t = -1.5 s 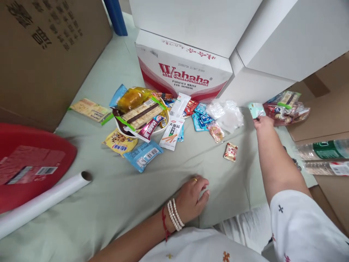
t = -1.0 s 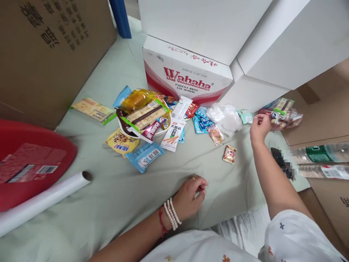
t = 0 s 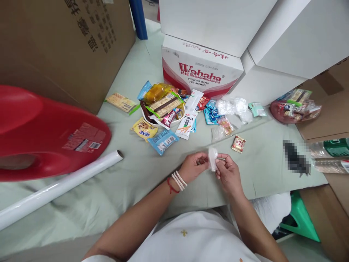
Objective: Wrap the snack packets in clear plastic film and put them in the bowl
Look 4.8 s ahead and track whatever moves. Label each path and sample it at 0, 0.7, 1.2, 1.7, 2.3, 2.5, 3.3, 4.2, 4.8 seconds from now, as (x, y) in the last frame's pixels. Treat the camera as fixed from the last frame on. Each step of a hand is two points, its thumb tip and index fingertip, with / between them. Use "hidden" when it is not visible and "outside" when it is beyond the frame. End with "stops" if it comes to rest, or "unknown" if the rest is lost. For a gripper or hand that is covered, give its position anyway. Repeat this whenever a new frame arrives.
clear plastic film sheet: (213, 158) (216, 152) (215, 160) (222, 165) (211, 176) (203, 176) (202, 172) (204, 159) (207, 159)
left hand: (213, 163)/(209, 160) (205, 158)/(201, 158) (207, 159)/(203, 160) (209, 169)/(202, 169) (207, 168)/(199, 171) (194, 161)/(189, 169) (196, 164)/(193, 171) (173, 163)/(168, 168) (182, 161)/(186, 161)
right hand: (216, 158)/(217, 156) (226, 159)/(227, 160) (222, 159)/(225, 150) (247, 146)/(245, 149) (221, 162)/(222, 160) (223, 163)/(223, 164) (221, 170)/(218, 173) (234, 168)/(234, 170) (213, 187)/(209, 187)

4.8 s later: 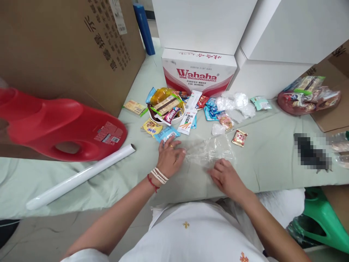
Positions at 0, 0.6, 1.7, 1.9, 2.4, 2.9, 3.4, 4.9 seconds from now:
clear plastic film sheet: (207, 153) (205, 164) (202, 169) (202, 168) (204, 168) (205, 174) (209, 180) (204, 173)
white snack packets: (187, 121) (187, 121) (191, 119) (195, 102) (195, 98) (198, 157) (201, 167) (197, 168)
left hand: (182, 153)/(186, 154) (187, 168)/(182, 149) (185, 178)/(178, 153) (186, 178)/(178, 153) (186, 179)/(178, 152) (182, 183)/(177, 154) (187, 171)/(197, 159) (175, 178)/(182, 175)

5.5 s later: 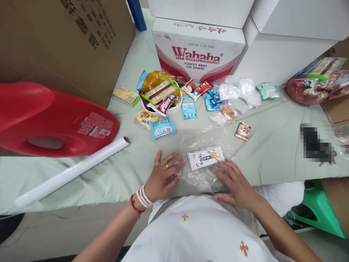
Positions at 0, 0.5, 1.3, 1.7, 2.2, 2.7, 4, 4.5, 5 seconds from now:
clear plastic film sheet: (205, 166) (202, 154) (202, 150) (201, 155) (211, 152) (213, 154) (256, 132) (272, 102) (272, 103)
white snack packets: (206, 157) (206, 157) (204, 154) (205, 154) (211, 152) (211, 154) (257, 132) (272, 102) (272, 103)
left hand: (178, 176)/(178, 179) (175, 162)/(172, 165) (183, 158)/(190, 153) (176, 153)/(174, 138) (201, 158)/(206, 156) (207, 155)/(204, 145) (196, 163)/(196, 155) (174, 166)/(175, 165) (175, 168)/(177, 167)
right hand: (217, 190)/(212, 172) (220, 151)/(214, 153) (199, 140)/(197, 142) (204, 165)/(195, 162) (206, 167)/(199, 166) (224, 150)/(220, 149) (260, 130)/(265, 127) (275, 101)/(280, 100) (245, 108)/(244, 108)

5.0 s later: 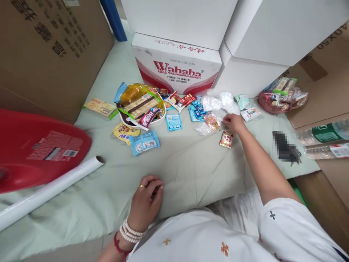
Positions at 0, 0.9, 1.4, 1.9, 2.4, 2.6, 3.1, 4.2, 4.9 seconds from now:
clear plastic film sheet: (222, 116) (192, 154) (201, 152) (201, 155) (198, 147) (190, 159) (187, 161) (193, 149) (182, 159)
left hand: (161, 186)/(163, 185) (191, 153)/(190, 158) (177, 144)/(176, 147) (184, 154)/(185, 160) (176, 148)/(180, 148) (183, 152)/(187, 149) (185, 151)/(184, 151) (171, 141)/(177, 149) (186, 156)/(187, 155)
right hand: (227, 119)/(227, 119) (197, 165)/(196, 160) (228, 157)/(230, 157) (221, 155)/(219, 151) (201, 149)/(200, 147) (192, 149)/(192, 148) (190, 149)/(191, 147) (212, 151)/(213, 149) (189, 155)/(192, 156)

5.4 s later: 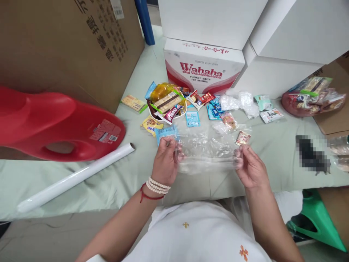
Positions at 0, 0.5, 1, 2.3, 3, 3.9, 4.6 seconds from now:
clear plastic film sheet: (208, 151) (207, 147) (199, 157) (206, 167) (202, 164) (204, 158) (198, 163)
small blue snack packets: (193, 119) (193, 119) (193, 119) (193, 119) (217, 98) (216, 99) (216, 93)
left hand: (177, 138)/(173, 143) (185, 144)/(179, 146) (177, 148)/(169, 147) (186, 164)/(191, 151) (186, 164)/(190, 152) (185, 162)/(189, 153) (183, 162)/(188, 154)
right hand: (243, 147)/(243, 150) (231, 143)/(233, 139) (231, 176)/(223, 175) (216, 141)/(216, 145) (210, 102)/(212, 104) (214, 102)/(214, 99) (216, 92)/(218, 86)

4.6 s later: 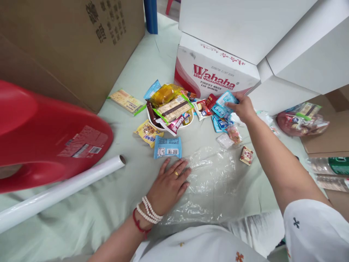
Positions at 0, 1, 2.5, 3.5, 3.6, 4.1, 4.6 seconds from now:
clear plastic film sheet: (204, 183) (208, 182) (208, 188) (207, 170) (207, 170) (207, 174) (211, 178)
small blue snack packets: (225, 104) (225, 113) (212, 180) (214, 179) (215, 180) (210, 176) (209, 178)
left hand: (187, 181)/(193, 171) (187, 181)/(191, 173) (175, 190)/(189, 176) (183, 174)/(187, 164) (196, 182)/(204, 174) (192, 185)/(200, 182) (195, 179)/(192, 186)
right hand: (227, 104)/(227, 98) (227, 115)/(226, 108) (227, 197)/(219, 186) (217, 156)/(216, 144) (212, 154)/(212, 144) (216, 186)/(203, 181) (213, 187)/(201, 183)

